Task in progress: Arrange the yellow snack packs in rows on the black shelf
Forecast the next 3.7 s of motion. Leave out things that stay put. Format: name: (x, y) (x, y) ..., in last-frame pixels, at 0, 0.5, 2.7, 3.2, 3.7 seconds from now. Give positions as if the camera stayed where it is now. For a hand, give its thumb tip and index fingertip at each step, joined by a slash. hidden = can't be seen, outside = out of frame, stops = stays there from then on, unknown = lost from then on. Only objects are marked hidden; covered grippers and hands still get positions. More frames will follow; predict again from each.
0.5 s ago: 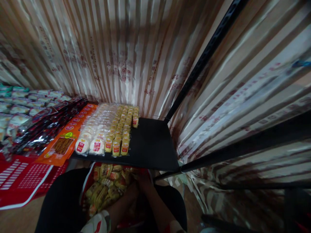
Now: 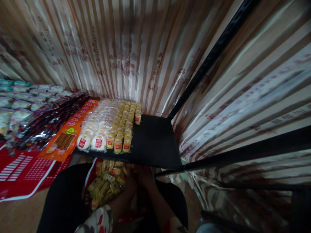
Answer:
yellow snack pack: hidden (131, 173) (137, 120) stops
right hand: (138, 173)/(137, 168) (137, 179)/(133, 172) (139, 124)/(142, 116) (139, 126)/(138, 120) (143, 141)/(142, 134)

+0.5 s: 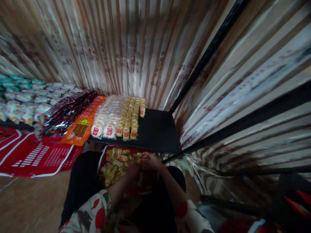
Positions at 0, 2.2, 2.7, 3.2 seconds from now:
yellow snack pack: (138, 157) (143, 113) stops
right hand: (144, 162)/(140, 157) (144, 117)/(147, 109) (144, 118)/(143, 113) (148, 130)/(147, 125)

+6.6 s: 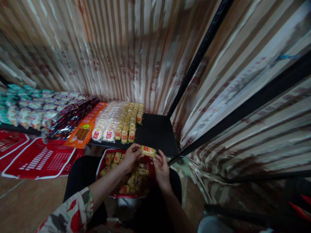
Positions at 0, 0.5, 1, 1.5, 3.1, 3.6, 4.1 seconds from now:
yellow snack pack: (148, 151) (148, 141) (141, 126) (140, 122) stops
yellow snack pack: hidden hidden hidden hidden hidden (117, 154) (122, 156)
left hand: (144, 151)/(140, 148) (143, 149)/(144, 142) (145, 142)/(144, 132) (144, 136)/(142, 126) (117, 163)/(119, 159) (117, 160)/(119, 154) unknown
right hand: (154, 158)/(158, 151) (150, 142)/(153, 137) (143, 126)/(145, 121) (142, 123)/(143, 119) (122, 160)/(118, 158) (119, 155)/(117, 156) (123, 159)/(122, 158)

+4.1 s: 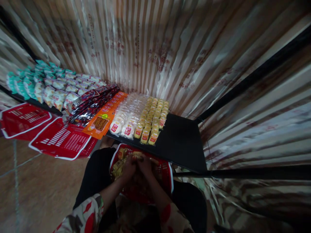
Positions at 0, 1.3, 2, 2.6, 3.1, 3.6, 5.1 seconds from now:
yellow snack pack: (138, 155) (169, 148) (164, 129) (162, 127) stops
right hand: (138, 159)/(137, 157) (171, 153)/(170, 146) (164, 135)/(165, 128) (162, 132)/(163, 127) (164, 132)/(163, 131) (164, 140)/(164, 134) unknown

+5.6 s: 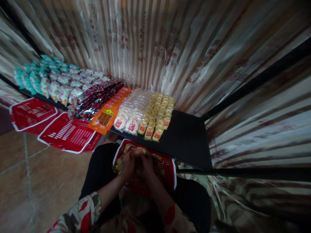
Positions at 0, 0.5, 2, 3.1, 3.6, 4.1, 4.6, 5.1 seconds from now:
yellow snack pack: (139, 151) (151, 163) (168, 125) stops
yellow snack pack: hidden hidden hidden hidden hidden hidden (134, 148) (144, 158)
left hand: (131, 156)/(133, 151) (144, 161)/(146, 154) (170, 143)/(167, 133) (152, 158)/(157, 155) (130, 151)/(130, 146) (129, 149)/(130, 147) (132, 148)/(133, 144) (142, 155)/(142, 146)
right hand: (141, 153)/(142, 150) (154, 165)/(155, 161) (168, 130)/(169, 125) (167, 146)/(165, 141) (133, 154)/(130, 151) (130, 150)/(128, 146) (138, 152)/(136, 146) (146, 161)/(145, 156)

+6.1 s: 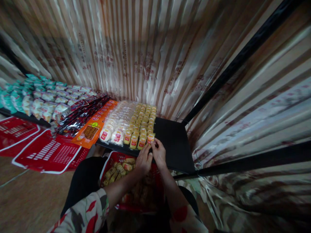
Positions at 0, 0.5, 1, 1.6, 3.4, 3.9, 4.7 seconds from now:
yellow snack pack: hidden hidden hidden hidden (139, 184) (141, 179) (155, 153)
left hand: (150, 154)/(152, 145) (149, 153)/(151, 145) (150, 153)/(150, 145) (124, 176)/(129, 172) (138, 184)/(142, 187) (138, 175)/(139, 175) (148, 162)/(151, 153)
right hand: (152, 142)/(152, 139) (149, 142)/(151, 138) (150, 143)/(151, 141) (138, 173)/(135, 173) (145, 188)/(143, 175) (148, 180)/(148, 174) (156, 155)/(157, 148)

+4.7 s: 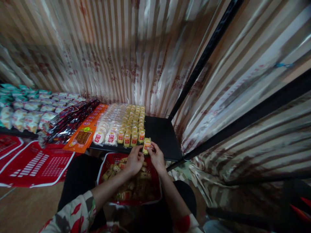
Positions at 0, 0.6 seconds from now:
yellow snack pack: (147, 146) (141, 141)
right hand: (149, 148)/(149, 143) (143, 142)/(144, 137)

